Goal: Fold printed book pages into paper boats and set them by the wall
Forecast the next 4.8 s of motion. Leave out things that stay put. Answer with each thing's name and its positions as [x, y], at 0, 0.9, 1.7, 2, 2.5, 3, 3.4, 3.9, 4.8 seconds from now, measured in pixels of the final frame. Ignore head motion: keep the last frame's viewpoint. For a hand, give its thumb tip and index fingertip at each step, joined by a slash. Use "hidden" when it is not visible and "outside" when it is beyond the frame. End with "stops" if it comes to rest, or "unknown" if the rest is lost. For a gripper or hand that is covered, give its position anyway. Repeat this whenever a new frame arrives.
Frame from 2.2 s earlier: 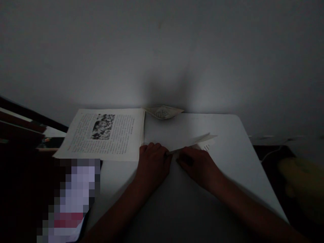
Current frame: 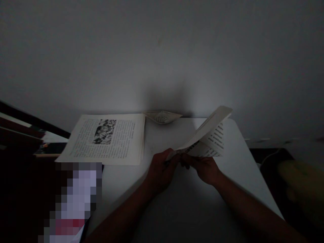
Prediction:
folded printed book page: [205, 138] [185, 138] [176, 142] [160, 152] [157, 149] [155, 147] [155, 150] [156, 154] [158, 153]
left hand: [180, 156]/[182, 164] [176, 155]/[173, 163] [172, 166]/[173, 157] [178, 158]/[181, 164] [177, 157]/[180, 164] [172, 152]/[174, 161] [173, 154]/[179, 157] [176, 155]/[182, 159] [182, 158]/[189, 179]
right hand: [183, 156]/[184, 166] [196, 143]/[194, 149] [200, 141]/[202, 151] [186, 154]/[185, 160] [186, 154]/[187, 168] [185, 161]/[181, 156] [182, 159]/[182, 159] [184, 159]/[192, 157] [182, 160]/[185, 171]

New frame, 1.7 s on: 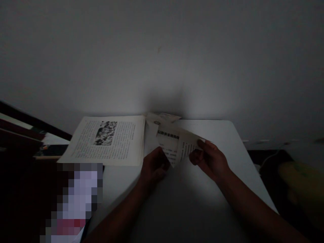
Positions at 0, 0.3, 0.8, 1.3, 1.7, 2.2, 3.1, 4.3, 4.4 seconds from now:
folded printed book page: [175, 143] [159, 154] [157, 151] [154, 149] [154, 152] [156, 156] [157, 155] [180, 140] [180, 140]
left hand: [171, 166]/[172, 158] [177, 159]/[180, 165] [176, 158]/[179, 165] [171, 154]/[173, 162] [172, 155]/[178, 158] [175, 156]/[181, 161] [181, 159]/[188, 180] [158, 144]/[158, 144] [157, 144]/[158, 143]
right hand: [198, 142]/[200, 152] [185, 155]/[184, 161] [185, 155]/[186, 169] [184, 162]/[180, 157] [181, 160]/[181, 160] [183, 160]/[191, 158] [181, 161]/[184, 172] [209, 143]/[206, 137] [205, 144]/[202, 143]

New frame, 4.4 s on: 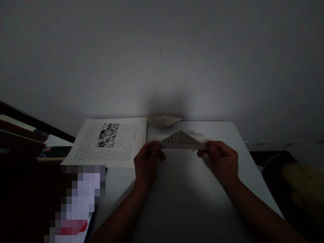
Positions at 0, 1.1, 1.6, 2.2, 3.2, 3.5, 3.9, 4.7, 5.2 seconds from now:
left hand: [160, 145]/[160, 144] [160, 145]/[160, 144] [163, 146]/[161, 148] [162, 145]/[161, 143] [157, 149]/[161, 144] [163, 147]/[161, 144] [163, 147]/[160, 141] [164, 148]/[159, 148] [164, 149]/[157, 151]
right hand: [208, 145]/[205, 144] [204, 142]/[205, 137] [200, 144]/[200, 140] [201, 144]/[205, 143] [201, 145]/[201, 141] [203, 144]/[200, 141] [201, 144]/[201, 136] [200, 144]/[201, 137] [201, 144]/[204, 135]

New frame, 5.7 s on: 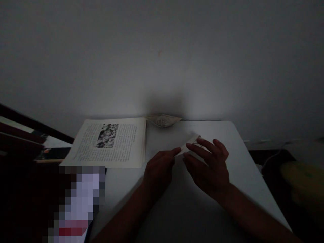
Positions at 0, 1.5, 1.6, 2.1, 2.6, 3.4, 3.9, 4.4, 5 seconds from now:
folded printed book page: [189, 144] [189, 144] [189, 145] [186, 133] [188, 136] [189, 137] [179, 150] [194, 146] [200, 143]
left hand: [172, 159]/[181, 155] [185, 164]/[186, 174] [185, 165]/[187, 177] [183, 162]/[180, 171] [186, 163]/[182, 168] [183, 162]/[181, 162] [172, 156]/[173, 157] [180, 169]/[177, 156] [175, 160]/[174, 158]
right hand: [186, 160]/[185, 158] [192, 162]/[190, 167] [192, 163]/[190, 168] [192, 163]/[192, 164] [184, 160]/[187, 168] [185, 159]/[188, 172] [187, 157]/[186, 151] [202, 152]/[202, 143] [183, 164]/[185, 158]

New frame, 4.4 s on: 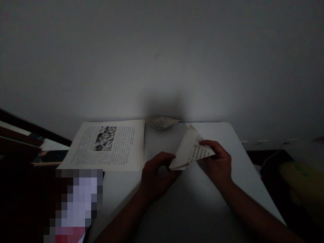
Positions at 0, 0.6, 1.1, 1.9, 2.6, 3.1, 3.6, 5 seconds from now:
folded printed book page: [192, 148] [198, 145] [198, 141] [175, 144] [170, 159] [141, 145] [172, 148] [179, 157]
left hand: [179, 172]/[176, 158] [174, 163]/[173, 160] [181, 164]/[178, 165] [181, 170]/[183, 183] [180, 173]/[184, 166] [166, 159]/[166, 173] [182, 168]/[173, 182] [168, 155]/[170, 168]
right hand: [201, 154]/[200, 145] [182, 166]/[184, 160] [182, 164]/[186, 168] [183, 168]/[182, 174] [182, 167]/[177, 175] [179, 182]/[183, 190] [193, 151]/[188, 149] [192, 148]/[190, 152]

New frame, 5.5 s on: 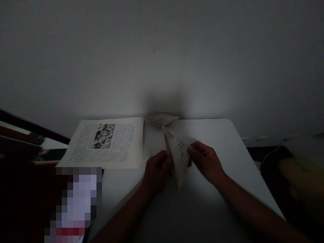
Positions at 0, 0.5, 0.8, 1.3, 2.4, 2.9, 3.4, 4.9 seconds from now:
folded printed book page: [178, 154] [178, 155] [177, 156] [184, 163] [178, 153] [180, 152] stops
left hand: [172, 157]/[177, 162] [166, 156]/[180, 164] [171, 157]/[181, 160] [158, 152]/[156, 147] [175, 165]/[172, 167] [171, 164]/[173, 153] [175, 161]/[176, 148] [176, 157]/[173, 147]
right hand: [189, 150]/[188, 154] [192, 152]/[190, 155] [191, 153]/[189, 155] [192, 155]/[192, 158] [182, 164]/[184, 165] [181, 162]/[181, 160] [184, 165]/[178, 152] [183, 157]/[183, 148]

